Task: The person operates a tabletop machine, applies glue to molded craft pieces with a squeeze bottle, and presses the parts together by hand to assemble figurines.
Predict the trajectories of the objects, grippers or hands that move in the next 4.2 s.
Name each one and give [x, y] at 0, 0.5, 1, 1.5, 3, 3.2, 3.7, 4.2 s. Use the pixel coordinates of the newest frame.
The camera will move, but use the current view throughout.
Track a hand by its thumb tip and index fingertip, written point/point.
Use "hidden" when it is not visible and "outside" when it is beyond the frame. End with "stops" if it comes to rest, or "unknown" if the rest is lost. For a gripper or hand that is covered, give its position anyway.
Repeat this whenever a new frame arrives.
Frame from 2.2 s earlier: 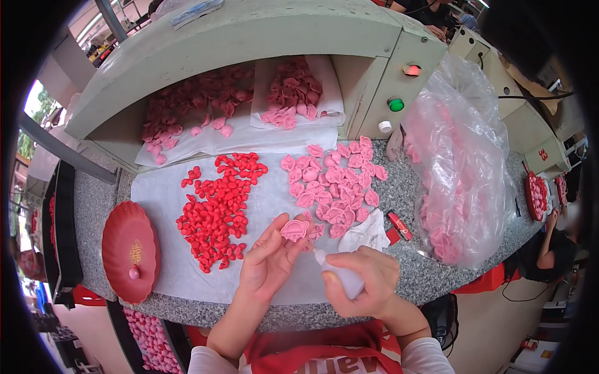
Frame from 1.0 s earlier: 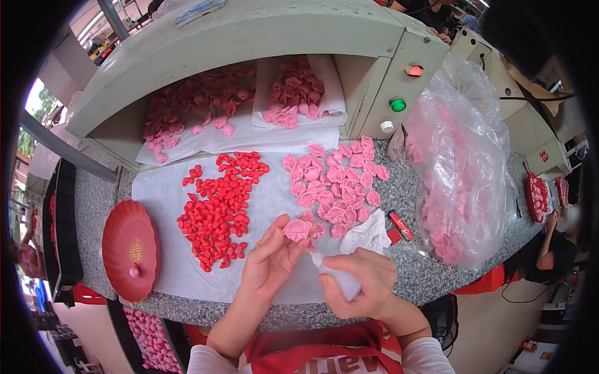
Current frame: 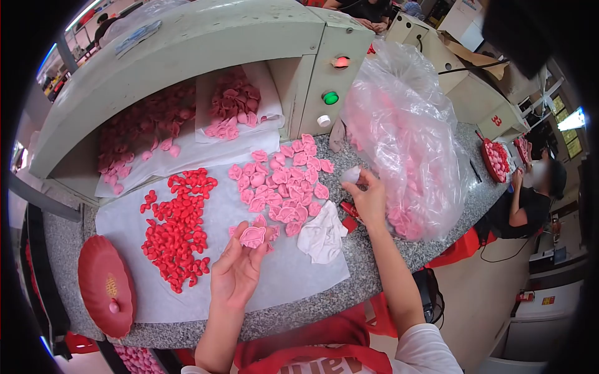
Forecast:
pink molded shell half: [253, 237] [237, 233] [201, 226] [180, 223] [226, 227] stops
small red molded piece: hidden hidden hidden hidden [245, 242] [246, 237] [238, 231] [234, 238]
white wiping cloth: [323, 234] [323, 234] [307, 243] [319, 223] stops
left hand: [231, 240]/[245, 223] [216, 237]/[229, 220] [182, 234]/[193, 214] [164, 233]/[171, 213] [208, 235]/[217, 215] [209, 236]/[219, 216] [214, 241]/[216, 218] [219, 245]/[217, 222]
right hand: [348, 185]/[356, 172] [353, 233]/[355, 220] [318, 216]/[321, 205] [228, 133]/[235, 125] [253, 241]/[245, 228] [251, 238]/[249, 224] [246, 241]/[246, 232] [245, 243]/[238, 234]

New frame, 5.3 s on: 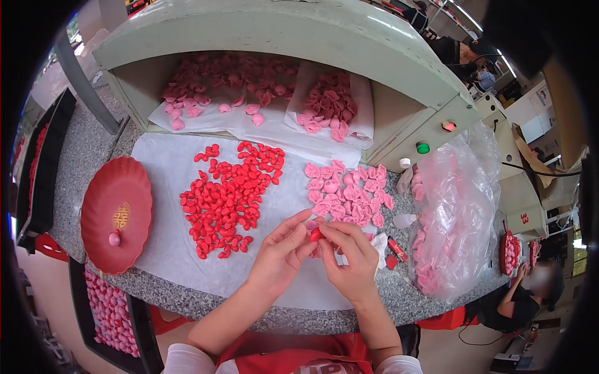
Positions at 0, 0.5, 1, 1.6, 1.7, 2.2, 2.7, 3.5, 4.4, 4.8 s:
pink molded shell half: [311, 226] [316, 226] [316, 226] [319, 231] [322, 236] [319, 237] [317, 235] [317, 235] [323, 237] [328, 240]
small red molded piece: [316, 235] [317, 237] [318, 233] [326, 242] [329, 247] [328, 248] [326, 246] [325, 242] [327, 249] [330, 255]
left hand: [298, 226]/[309, 216] [301, 226]/[314, 214] [299, 225]/[316, 217] [310, 238]/[317, 220] [316, 246]/[319, 224] [316, 249]/[317, 224] [313, 246]/[315, 223] [307, 235]/[314, 225] [314, 240]/[320, 228] [319, 248]/[326, 226]
right hand: [326, 241]/[326, 228] [330, 245]/[329, 231] [329, 244]/[332, 230] [326, 250]/[336, 236] [327, 250]/[339, 239] [326, 252]/[337, 240] [328, 249]/[335, 239] [321, 250]/[335, 235] [329, 247]/[338, 240] [330, 250]/[342, 247]

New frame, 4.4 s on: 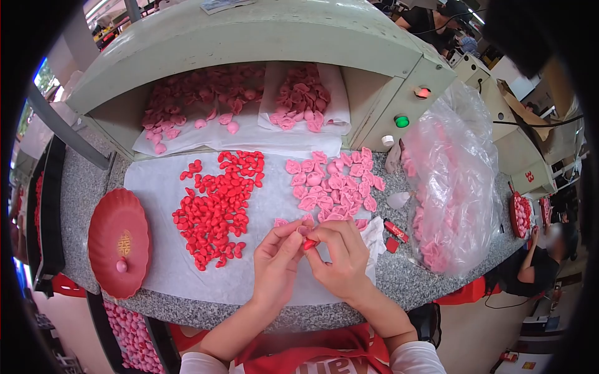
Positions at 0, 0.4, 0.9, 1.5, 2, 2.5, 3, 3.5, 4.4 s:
white squeeze glue bottle: [398, 200] [398, 200] [398, 200] [398, 200] [398, 200] [398, 200] [398, 200] [390, 206] [348, 276]
right hand: [312, 241]/[316, 233] [313, 245]/[319, 240] [312, 244]/[316, 234] [309, 244]/[310, 220] [308, 243]/[308, 223] [307, 236]/[307, 221] [385, 218]/[402, 206] [384, 209]/[395, 198] [339, 281]/[346, 258]

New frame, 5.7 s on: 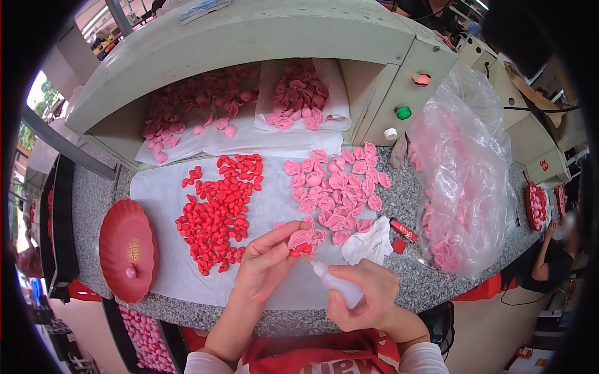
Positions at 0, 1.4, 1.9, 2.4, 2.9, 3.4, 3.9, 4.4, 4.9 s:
white squeeze glue bottle: [341, 284] [355, 278] [357, 277] [366, 269] [363, 269] [353, 274] [360, 273] [347, 279] [345, 278]
right hand: [335, 288]/[338, 267] [348, 284]/[353, 260] [351, 280]/[355, 258] [356, 274]/[364, 253] [355, 274]/[363, 251] [346, 277]/[353, 256] [351, 276]/[359, 255] [341, 283]/[347, 260] [339, 281]/[344, 259]

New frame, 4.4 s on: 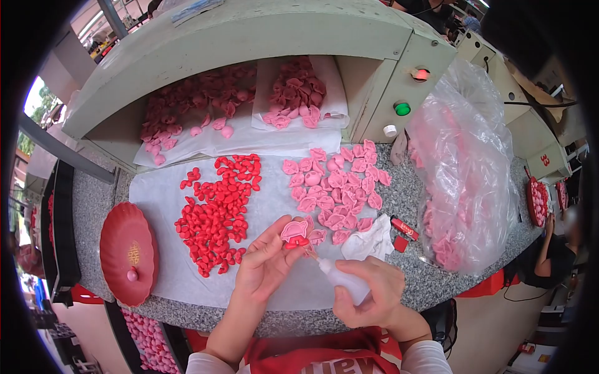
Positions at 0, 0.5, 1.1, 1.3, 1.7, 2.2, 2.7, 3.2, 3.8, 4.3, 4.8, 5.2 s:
white squeeze glue bottle: [346, 281] [343, 280] [410, 188] stops
pink molded shell half: [294, 230] [295, 232] [285, 226] [280, 225] [288, 228] [295, 234] [314, 278] [316, 282] [318, 291] [333, 298] [336, 294] [339, 290]
small red molded piece: [298, 241] [298, 243] [289, 238] [282, 237] [291, 240] [296, 246] hidden hidden hidden hidden hidden hidden
pink rounded shell half: hidden hidden hidden hidden hidden [333, 273] [324, 280] [327, 283] [326, 293] [339, 300] [341, 296] [344, 292]
left hand: [276, 238]/[289, 217] [278, 243]/[287, 217] [267, 233]/[280, 213] [261, 232]/[275, 214] [268, 236]/[284, 216] [274, 239]/[292, 219] [312, 292]/[309, 262] [316, 297]/[313, 275] [323, 307]/[317, 282] [331, 312]/[327, 293] [333, 307]/[331, 292] [336, 303]/[330, 292]
right hand: [341, 284]/[346, 262] [338, 283]/[343, 261] [404, 193]/[413, 184] [403, 207]/[414, 197] [366, 256]/[365, 250] [333, 281]/[339, 264] [320, 296]/[336, 270] [325, 297]/[335, 271] [331, 308]/[337, 280] [334, 319]/[336, 285] [339, 314]/[341, 280] [342, 307]/[342, 275]

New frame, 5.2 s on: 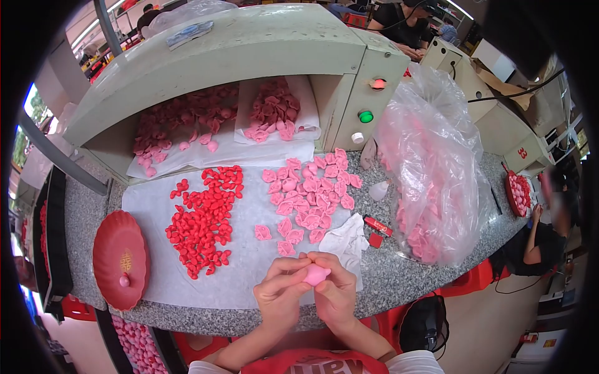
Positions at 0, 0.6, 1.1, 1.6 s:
pink molded shell half: [313, 273] [312, 272] [305, 268] [298, 264]
pink rounded shell half: [317, 275] [316, 274] [310, 269] [303, 265]
white wiping cloth: [345, 240] [345, 240] [308, 272] [325, 261]
left hand: [312, 287]/[304, 274] [316, 287]/[305, 268] [310, 285]/[306, 268] [296, 275]/[293, 254]
right hand: [316, 288]/[315, 259] [326, 272]/[326, 253] [325, 278]/[326, 269] [335, 266]/[338, 250]

